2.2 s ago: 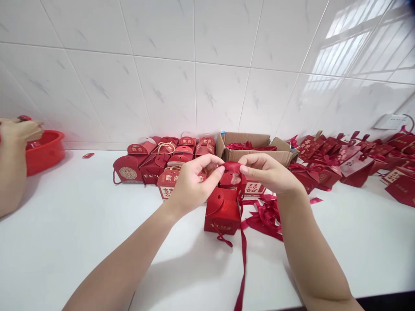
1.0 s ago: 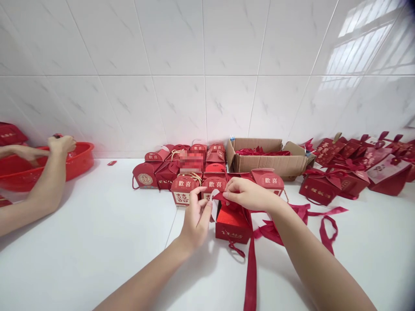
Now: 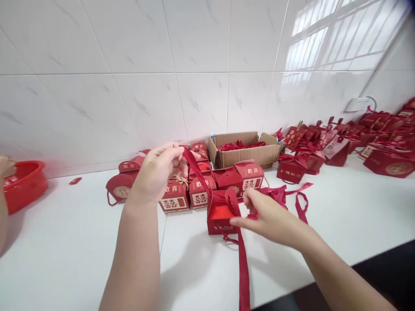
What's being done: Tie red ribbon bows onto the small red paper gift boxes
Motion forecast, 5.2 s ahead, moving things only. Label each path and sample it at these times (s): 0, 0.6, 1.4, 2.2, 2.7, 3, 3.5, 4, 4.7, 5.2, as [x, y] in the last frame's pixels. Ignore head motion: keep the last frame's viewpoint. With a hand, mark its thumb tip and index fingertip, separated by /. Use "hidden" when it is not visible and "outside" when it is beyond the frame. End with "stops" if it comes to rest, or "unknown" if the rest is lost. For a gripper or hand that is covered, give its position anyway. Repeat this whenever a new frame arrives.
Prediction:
small red gift box with cord handle: [223, 213] [196, 230] [213, 222] [207, 212] [220, 219] [219, 222] [222, 226] [222, 225] [226, 230] [222, 232]
red satin ribbon: [227, 199] [200, 215] [205, 192] [210, 196] [218, 198] [218, 184] [227, 186] [228, 175] [226, 189] [220, 219]
left hand: [187, 152]/[183, 160] [168, 147]/[168, 157] [186, 154]/[188, 150] [178, 138]/[170, 127] [185, 141]/[180, 137] [225, 155]/[224, 144] [226, 159]/[234, 167] [220, 166]/[223, 156] [183, 194]/[183, 178] [165, 230]/[173, 208]
right hand: [232, 218]/[246, 208] [264, 236]/[260, 232] [250, 136]/[236, 144] [237, 141]/[224, 145] [240, 147]/[233, 146] [221, 165]/[212, 168] [228, 147]/[225, 168] [238, 158]/[227, 162] [268, 174]/[271, 183] [268, 203]/[268, 189]

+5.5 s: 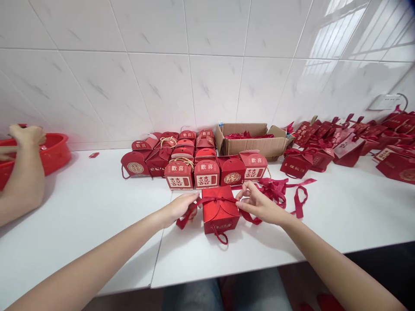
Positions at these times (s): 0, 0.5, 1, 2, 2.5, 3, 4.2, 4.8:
small red gift box with cord handle: [220, 211] [217, 214] [216, 212] [213, 221] [213, 220] [211, 217] [353, 181] [370, 173]
red satin ribbon: [219, 200] [216, 192] [213, 190] [217, 202] [214, 200] [213, 204] [360, 171] [364, 170]
left hand: [202, 192]/[201, 205] [207, 196]/[210, 203] [197, 209]/[200, 209] [206, 205]/[219, 199] [206, 198]/[212, 203] [184, 200]/[190, 201] [197, 215]/[198, 199] [195, 205]/[196, 192]
right hand: [236, 202]/[243, 197] [239, 185]/[238, 190] [234, 179]/[233, 185] [219, 208]/[220, 208] [222, 205]/[222, 209] [238, 209]/[240, 213] [342, 178]/[381, 169] [272, 152]/[267, 152]

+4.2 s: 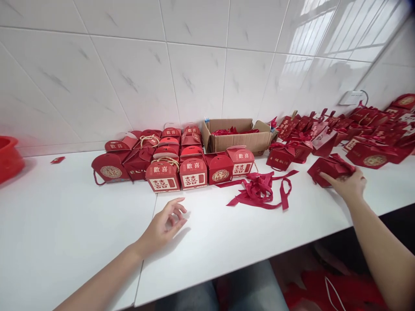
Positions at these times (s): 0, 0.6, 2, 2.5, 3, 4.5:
small red gift box with cord handle: [329, 171] [347, 164] stops
small red gift box with gold emblem: [219, 169] [219, 169] [219, 169] [224, 168] [210, 204] [207, 208]
red satin ribbon: hidden [260, 158] [314, 142] hidden hidden [256, 210]
left hand: [184, 218]/[184, 201] [180, 208]/[182, 194] [235, 194]/[232, 164] [230, 174]/[228, 140] [219, 195]/[200, 169] [205, 187]/[212, 187]
right hand: [320, 169]/[350, 159] [258, 148]/[253, 148] [352, 88]/[340, 88] unknown

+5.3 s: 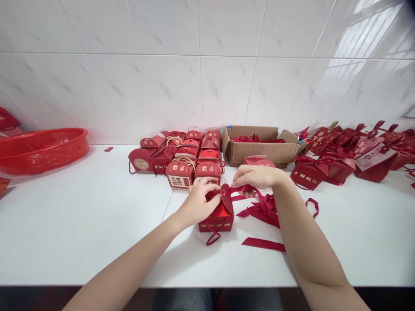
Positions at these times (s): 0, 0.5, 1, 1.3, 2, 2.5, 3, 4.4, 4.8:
small red gift box with gold emblem: [217, 212] [217, 211] [217, 211] [217, 210] [215, 209] [214, 210] [215, 211] [213, 213] [206, 211]
red satin ribbon: [266, 225] [268, 223] [266, 218] [282, 220] [314, 228] [338, 225] [248, 201] [238, 204] [229, 199]
left hand: [220, 194]/[224, 193] [222, 195]/[224, 196] [222, 193]/[224, 196] [219, 192]/[220, 189] [217, 194]/[218, 191] [215, 194]/[221, 192] [221, 199]/[223, 193] [217, 196]/[219, 199] [206, 185]/[207, 187]
right hand: [234, 189]/[243, 192] [235, 190]/[244, 191] [228, 194]/[234, 202] [256, 167]/[255, 172] [354, 186]/[362, 184] [305, 161]/[305, 159] [238, 186]/[241, 185] [229, 186]/[232, 186] [211, 180]/[212, 191]

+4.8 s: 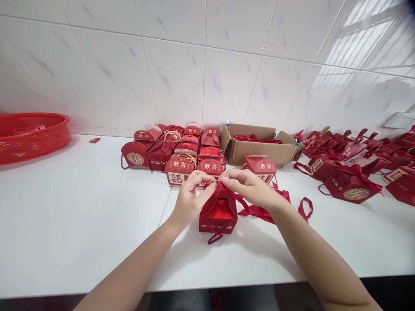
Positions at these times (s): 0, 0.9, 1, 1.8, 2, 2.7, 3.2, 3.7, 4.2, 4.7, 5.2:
small red gift box with gold emblem: [218, 213] [225, 213] [225, 213] [225, 213] [224, 214] [228, 218] [228, 231] [227, 234] [225, 232] [223, 225] [223, 223]
red satin ribbon: [240, 200] [247, 211] [247, 211] [244, 203] [231, 197] [236, 196] [232, 195] [231, 186] [235, 165] [228, 170] [228, 166]
left hand: [215, 185]/[215, 187] [204, 191]/[203, 181] [204, 191]/[203, 181] [208, 180]/[204, 187] [202, 170]/[202, 176] [185, 120]/[190, 124] [212, 120]/[207, 111] [240, 115]/[232, 102] [247, 135]/[239, 115] [217, 163]/[226, 159] [228, 163]/[225, 157]
right hand: [223, 179]/[221, 191] [209, 190]/[215, 200] [210, 190]/[216, 201] [225, 178]/[224, 185] [240, 201]/[241, 217] [296, 187]/[287, 186] [289, 130]/[283, 134] [244, 128]/[236, 133] [244, 120]/[238, 139] [251, 158]/[232, 159] [250, 161]/[231, 160]

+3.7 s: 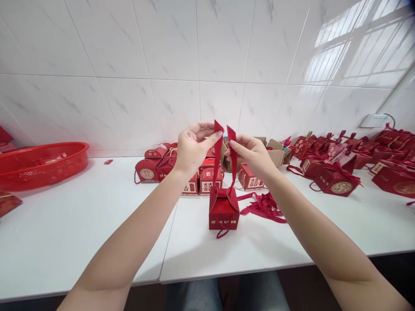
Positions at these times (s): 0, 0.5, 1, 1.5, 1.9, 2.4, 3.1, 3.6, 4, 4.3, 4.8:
small red gift box with gold emblem: [224, 210] [223, 209] [223, 210] [224, 210] [224, 210] [224, 209] [227, 210] [227, 219] [227, 224] [225, 223] [222, 218]
red satin ribbon: [225, 181] [227, 167] [223, 172] [224, 169] [223, 169] [224, 200] [225, 200] [228, 197] [227, 202] [226, 202] [220, 203]
left hand: [225, 135]/[220, 128] [232, 147]/[226, 134] [215, 167]/[221, 164] [223, 167]/[221, 163] [225, 164]/[218, 160] [167, 203]/[164, 197] [208, 205]/[207, 210] [221, 202]/[231, 197] [221, 205]/[229, 199] [223, 203]/[226, 200] [207, 201]/[210, 202]
right hand: [229, 142]/[226, 146] [228, 138]/[226, 149] [238, 161]/[226, 164] [239, 164]/[226, 165] [235, 161]/[224, 161] [274, 202]/[281, 211] [248, 205]/[251, 206] [226, 198]/[228, 203] [228, 205]/[230, 209] [223, 206]/[228, 208] [236, 203]/[243, 209]

